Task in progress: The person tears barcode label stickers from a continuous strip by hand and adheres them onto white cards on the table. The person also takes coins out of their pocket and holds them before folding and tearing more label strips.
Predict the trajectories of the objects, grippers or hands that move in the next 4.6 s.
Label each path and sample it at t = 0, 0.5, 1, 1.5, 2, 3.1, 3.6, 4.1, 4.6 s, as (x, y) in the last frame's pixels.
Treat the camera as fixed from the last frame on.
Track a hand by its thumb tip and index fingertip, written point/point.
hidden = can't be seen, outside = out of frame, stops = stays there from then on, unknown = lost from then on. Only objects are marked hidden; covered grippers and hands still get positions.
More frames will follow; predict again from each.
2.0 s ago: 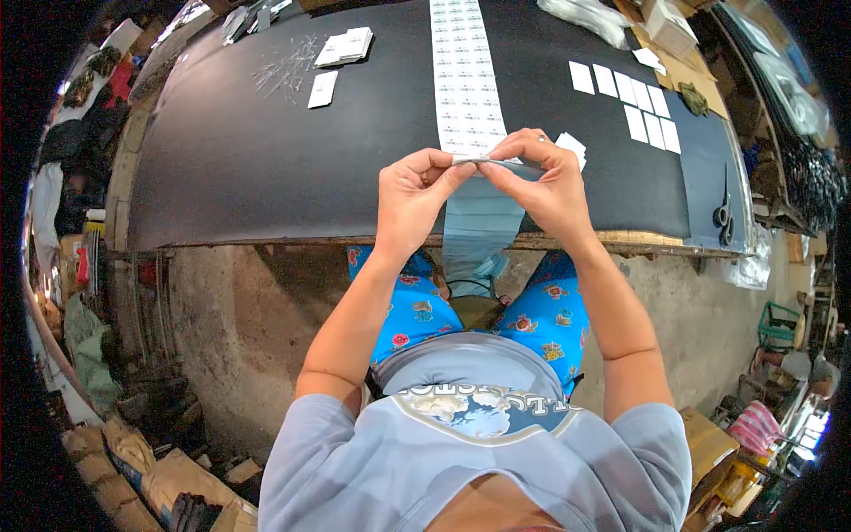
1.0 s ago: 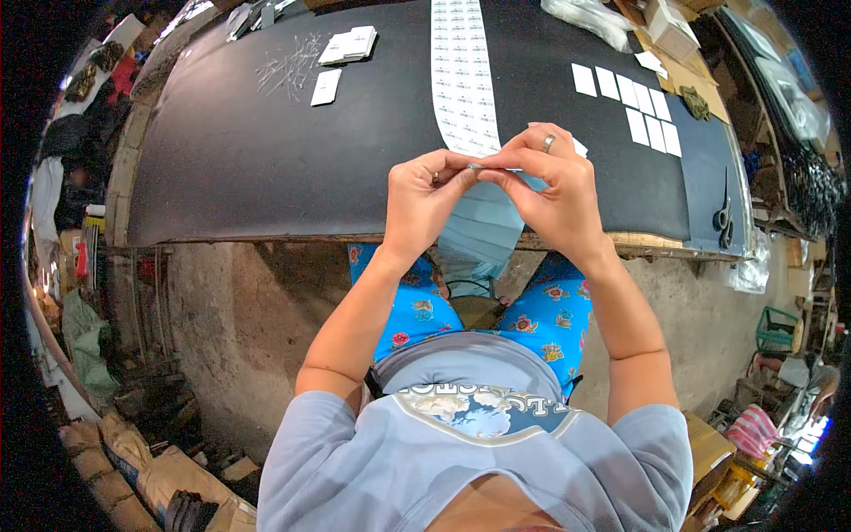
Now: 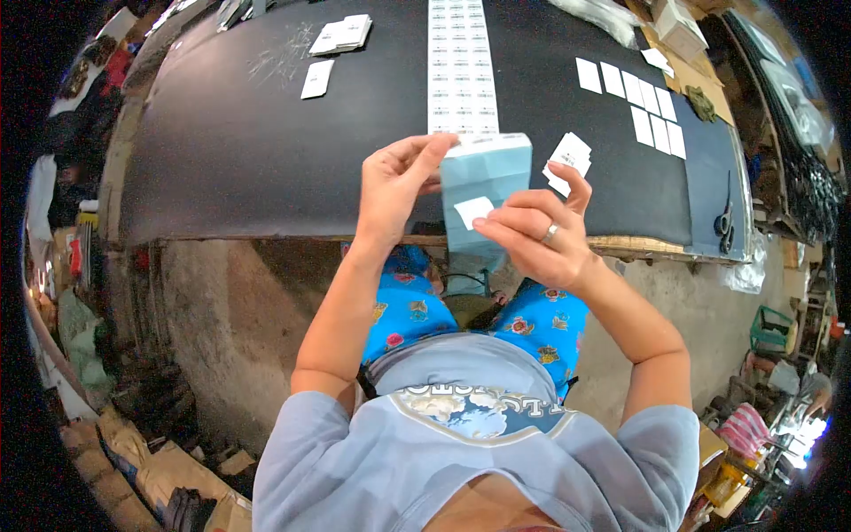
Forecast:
long barcode label strip: (463, 93) (459, 109) (455, 105) (458, 91) (461, 77) (460, 114) (457, 112) (463, 99) (459, 78)
single barcode sticker: (475, 211) (599, 75) (593, 79) (592, 77) (602, 95) (568, 157) stops
left hand: (439, 143)/(454, 145) (446, 204)/(447, 202) (446, 203)/(447, 198) unknown
right hand: (507, 230)/(490, 218) (603, 70)/(602, 68) (594, 71)/(592, 69) (588, 72)/(590, 71) (600, 91)/(604, 88) (569, 155)/(574, 148) (568, 170)/(577, 120) (566, 193)/(566, 145) (602, 369)/(596, 362)

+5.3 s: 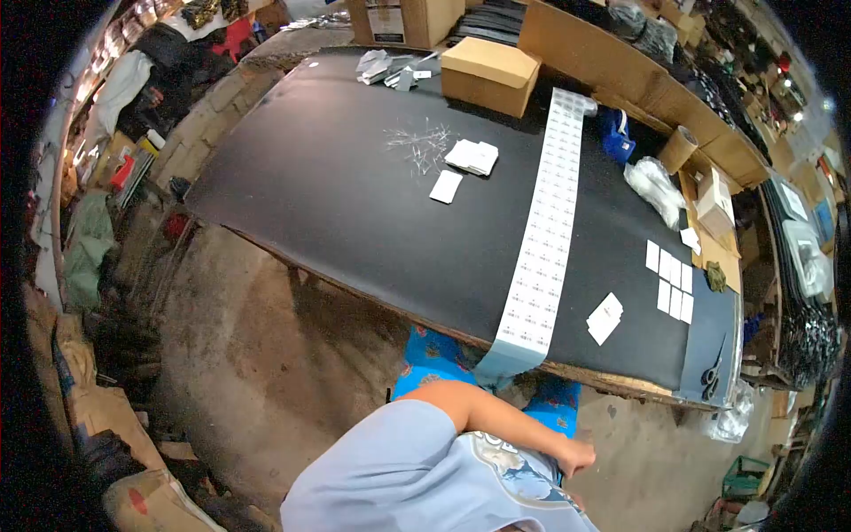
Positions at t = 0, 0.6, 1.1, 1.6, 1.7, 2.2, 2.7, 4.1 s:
left hand: (566, 473)/(570, 469) (559, 499)/(562, 481) (549, 500)/(564, 482) (567, 504)/(573, 497) (567, 506)/(572, 499) (562, 511)/(567, 502) (561, 503)/(563, 495) (582, 480)/(565, 469)
right hand: (561, 466)/(560, 465) (551, 444)/(550, 441) (536, 418)/(534, 415) (536, 419)/(534, 415) (536, 427)/(533, 423) (551, 445)/(551, 440) (558, 458)/(559, 452) (548, 473)/(553, 462)

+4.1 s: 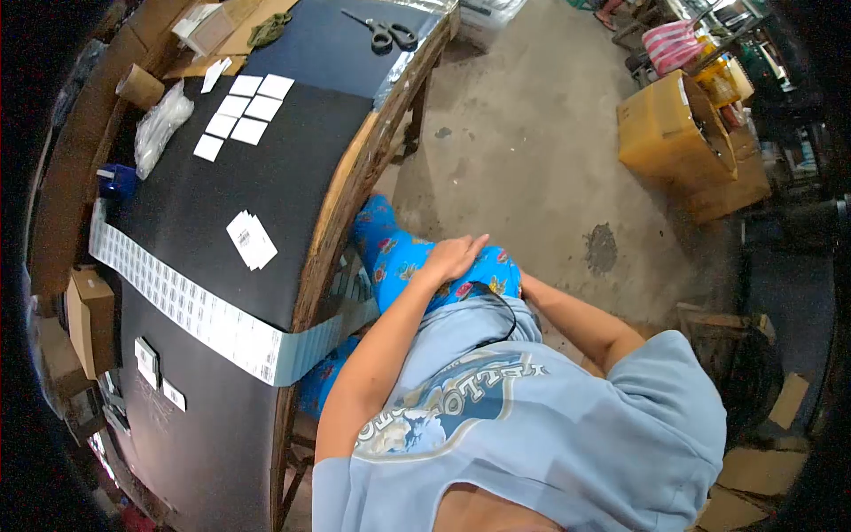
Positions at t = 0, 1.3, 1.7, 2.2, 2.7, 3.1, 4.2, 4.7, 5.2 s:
coins: hidden (464, 221) (531, 263) hidden hidden hidden hidden hidden (134, 227)
left hand: (485, 238)/(469, 250) (424, 205)/(446, 206) (514, 268)/(504, 261) (516, 271)/(506, 260) (516, 266)/(511, 251) (514, 268)/(510, 254) (215, 402)/(207, 403) (213, 403)/(211, 404) (245, 419)/(235, 410)
right hand: (468, 277)/(456, 268) (484, 202)/(462, 203) (543, 241)/(530, 248) (525, 267)/(511, 271) (524, 247)/(505, 241) (527, 252)/(510, 249) (240, 181)/(235, 168) (140, 199)/(135, 187) (261, 327)/(243, 305)

